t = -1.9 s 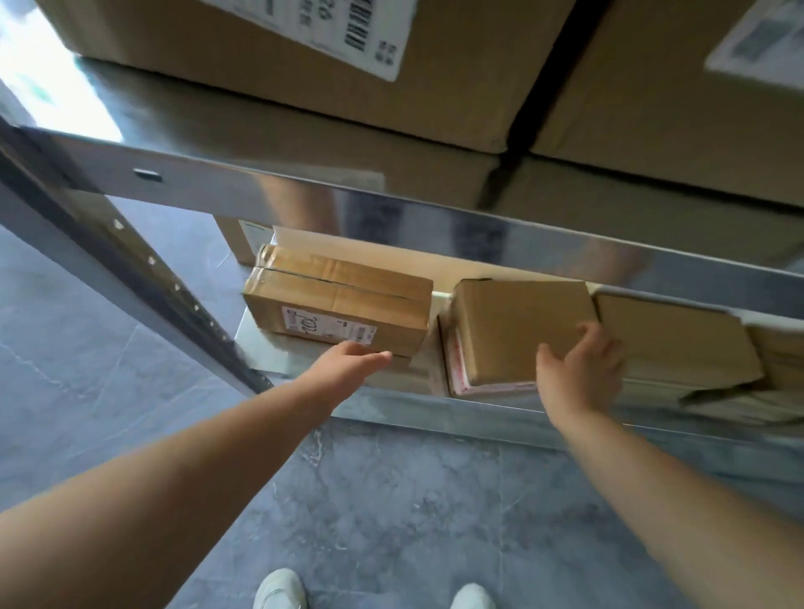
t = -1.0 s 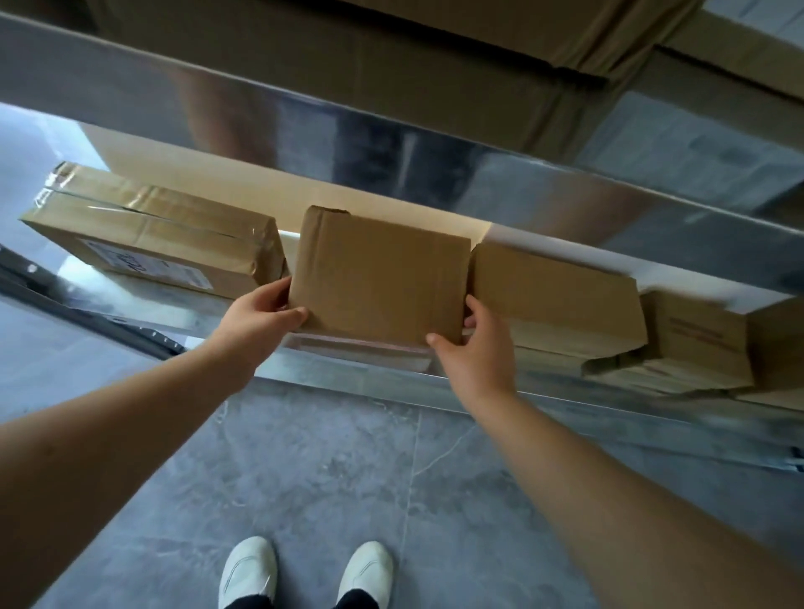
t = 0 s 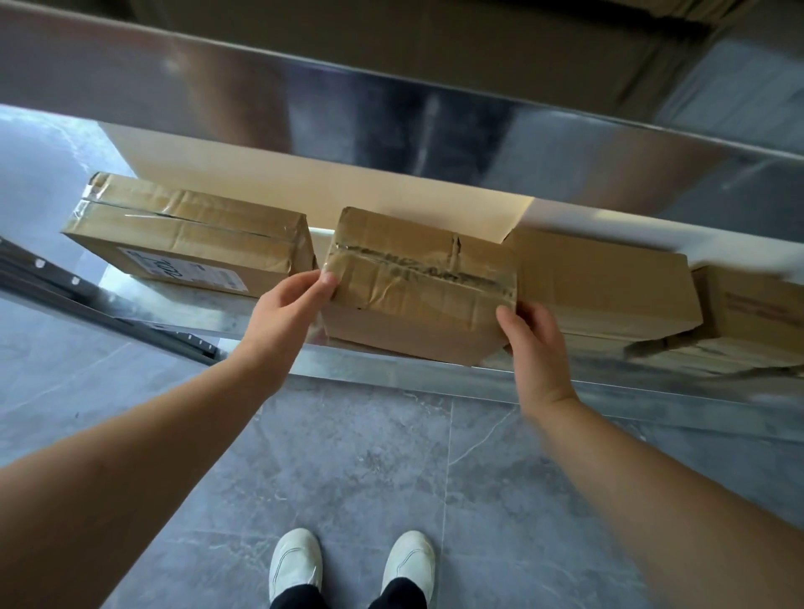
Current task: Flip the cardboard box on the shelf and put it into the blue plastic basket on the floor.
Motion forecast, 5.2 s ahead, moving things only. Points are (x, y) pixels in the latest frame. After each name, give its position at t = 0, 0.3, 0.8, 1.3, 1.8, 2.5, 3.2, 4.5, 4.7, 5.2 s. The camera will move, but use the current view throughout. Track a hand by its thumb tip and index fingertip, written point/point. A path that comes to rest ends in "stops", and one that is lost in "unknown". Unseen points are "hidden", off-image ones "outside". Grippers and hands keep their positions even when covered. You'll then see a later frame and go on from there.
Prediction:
cardboard box with red-and-white tape: (421, 283) (415, 275) (411, 277) (416, 272) (409, 259) (355, 263) stops
long cardboard box with white label: (603, 289) (603, 289) (603, 289) (603, 289) (603, 289) (588, 285) (583, 285) (600, 309) stops
left hand: (332, 272)/(336, 273) (328, 321)/(330, 284) (329, 287)/(328, 287) (329, 336)/(327, 290) (333, 333)/(342, 303) (497, 362)/(498, 331) (527, 302)/(510, 282) (518, 327)/(522, 297) (516, 339)/(522, 307) (548, 313)/(514, 313)
right hand: (497, 304)/(496, 301) (475, 332)/(489, 300) (483, 311)/(477, 307) (475, 339)/(467, 319) (442, 320)/(446, 326) (665, 311)/(685, 319) (673, 309)/(662, 304) (678, 338)/(692, 317) (673, 349)/(702, 330) (662, 344)/(672, 334)

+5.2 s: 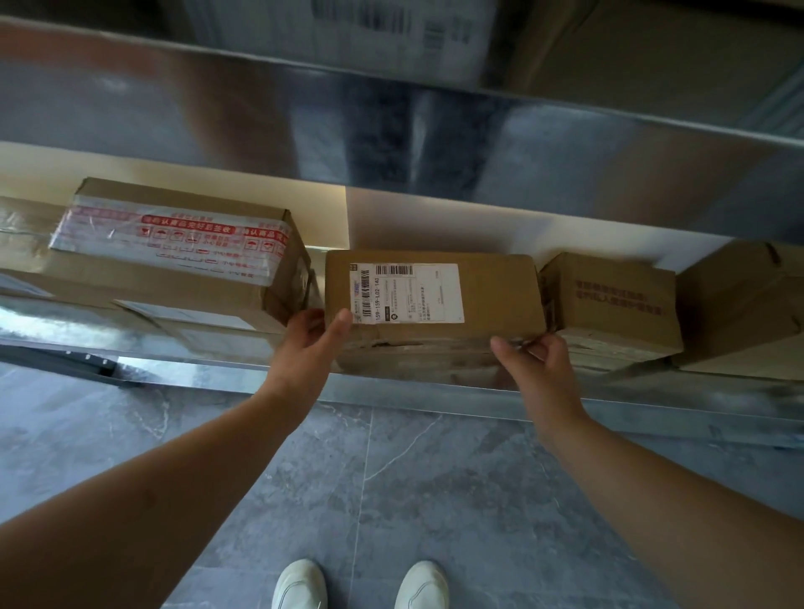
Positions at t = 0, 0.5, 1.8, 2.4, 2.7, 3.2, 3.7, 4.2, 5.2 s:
long cardboard box with white label: (433, 298) (432, 300) (403, 289) stops
small cardboard box with red print: (613, 305) (613, 305) (613, 305) (605, 303) (611, 317) (626, 327) (632, 334) (635, 327) (600, 315)
left hand: (350, 306)/(338, 310) (334, 331)/(334, 294) (393, 351)/(394, 360) (583, 307)/(550, 290) (552, 352)/(561, 323) (568, 333)/(567, 330) (591, 330)/(576, 312) (610, 340)/(570, 323) (537, 351)/(527, 328)
right hand: (493, 337)/(519, 327) (516, 332)/(535, 308) (648, 338)/(664, 348) (664, 336)/(670, 311) (671, 366)/(678, 321) (681, 355)/(666, 340) (691, 329)/(681, 320) (653, 361)/(662, 348) (624, 362)/(635, 350)

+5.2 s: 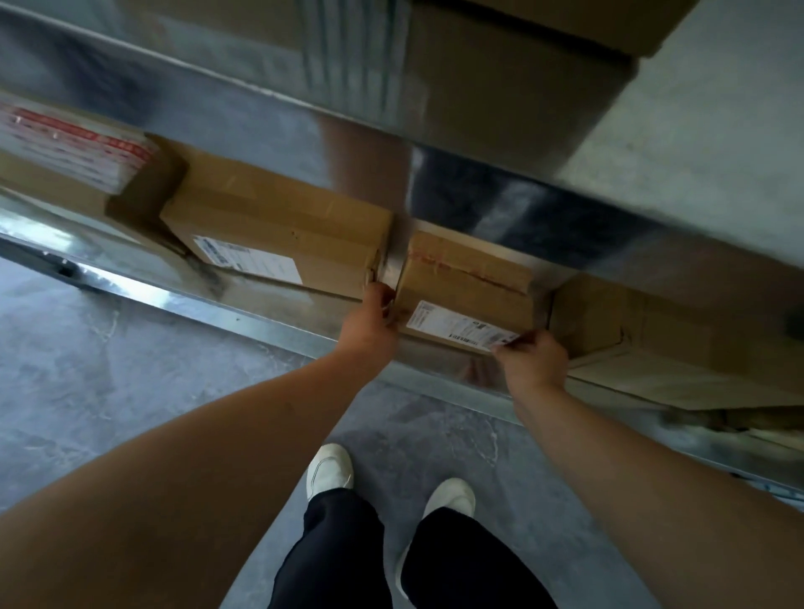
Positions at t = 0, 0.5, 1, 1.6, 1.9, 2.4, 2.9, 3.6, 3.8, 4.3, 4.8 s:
cardboard box with blue-and-white label: (666, 349) (666, 349) (666, 349) (667, 354) (666, 368) (631, 350) (642, 358) (637, 360) (646, 359) (647, 361) (644, 380)
left hand: (395, 318)/(395, 295) (395, 320)/(390, 306) (488, 380)/(461, 357) (627, 336)/(610, 323) (618, 407)/(625, 371) (545, 421)/(558, 371) (596, 370)/(603, 339) (563, 421)/(569, 377) (567, 394)/(580, 368) (594, 373)/(603, 341) (627, 348)/(567, 339)
right hand: (485, 348)/(500, 338) (487, 353)/(491, 346) (587, 412)/(582, 391) (799, 374)/(777, 368) (764, 426)/(767, 411) (685, 443)/(693, 444) (750, 415)/(747, 379) (722, 456)/(710, 437) (756, 460)/(756, 427) (767, 449)/(770, 403) (750, 524)/outside

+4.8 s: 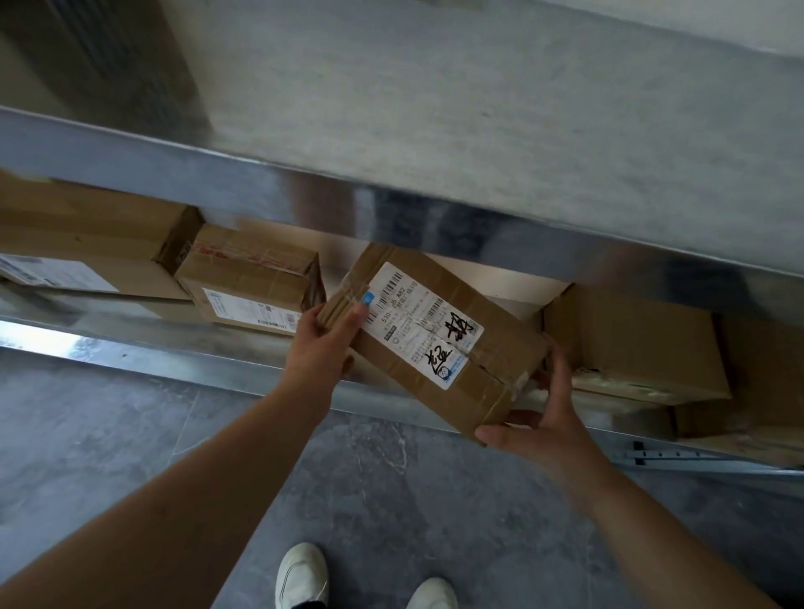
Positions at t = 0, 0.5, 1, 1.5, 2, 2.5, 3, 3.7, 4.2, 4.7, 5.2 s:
cardboard box with blue-and-white label: (430, 339) (428, 351) (408, 466) outside hidden hidden hidden hidden hidden hidden hidden
left hand: (368, 301)/(350, 309) (391, 318)/(402, 339) (350, 434)/(385, 461) outside unknown
right hand: (475, 446)/(532, 332) (512, 365)/(480, 382) (467, 491)/(430, 505) outside unknown

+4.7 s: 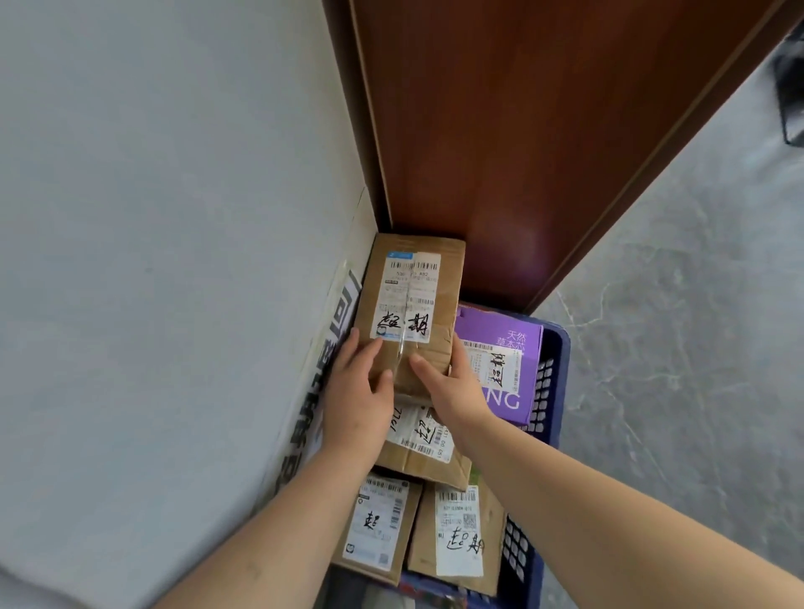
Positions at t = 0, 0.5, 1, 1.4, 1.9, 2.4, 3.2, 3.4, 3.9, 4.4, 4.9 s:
left hand: (387, 366)/(378, 329) (394, 374)/(370, 335) (636, 518)/(584, 425) outside unknown
right hand: (410, 356)/(427, 328) (450, 374)/(480, 356) (668, 529)/(738, 505) outside unknown

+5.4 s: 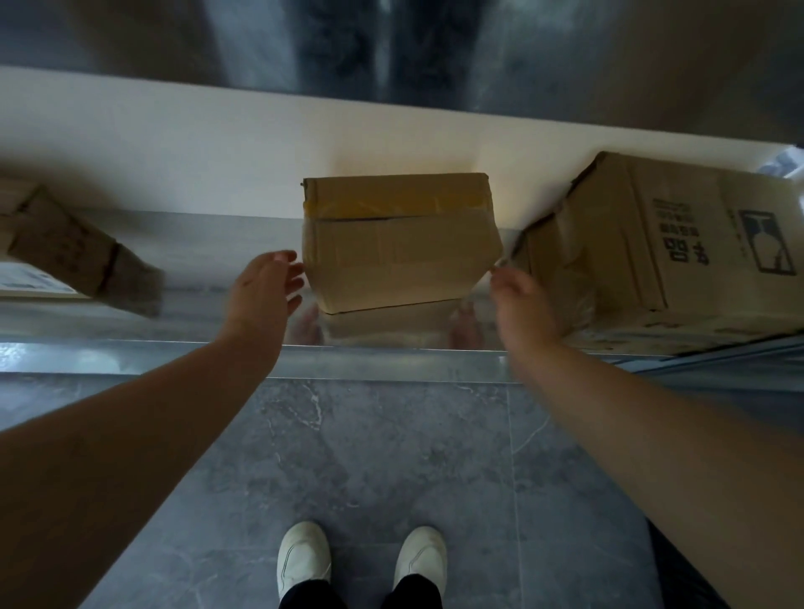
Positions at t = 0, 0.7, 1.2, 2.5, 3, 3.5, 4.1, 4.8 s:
cardboard box marked 7786: (400, 241) (399, 254) (387, 255) (343, 347) (238, 439) outside hidden hidden
left hand: (284, 261)/(302, 256) (289, 315)/(303, 274) (274, 271)/(289, 264) (289, 324)/(288, 312) (120, 492)/(132, 451) unknown
right hand: (491, 275)/(484, 266) (460, 308)/(474, 293) (482, 278)/(467, 277) (370, 415)/(366, 350) (263, 512)/(252, 445) unknown

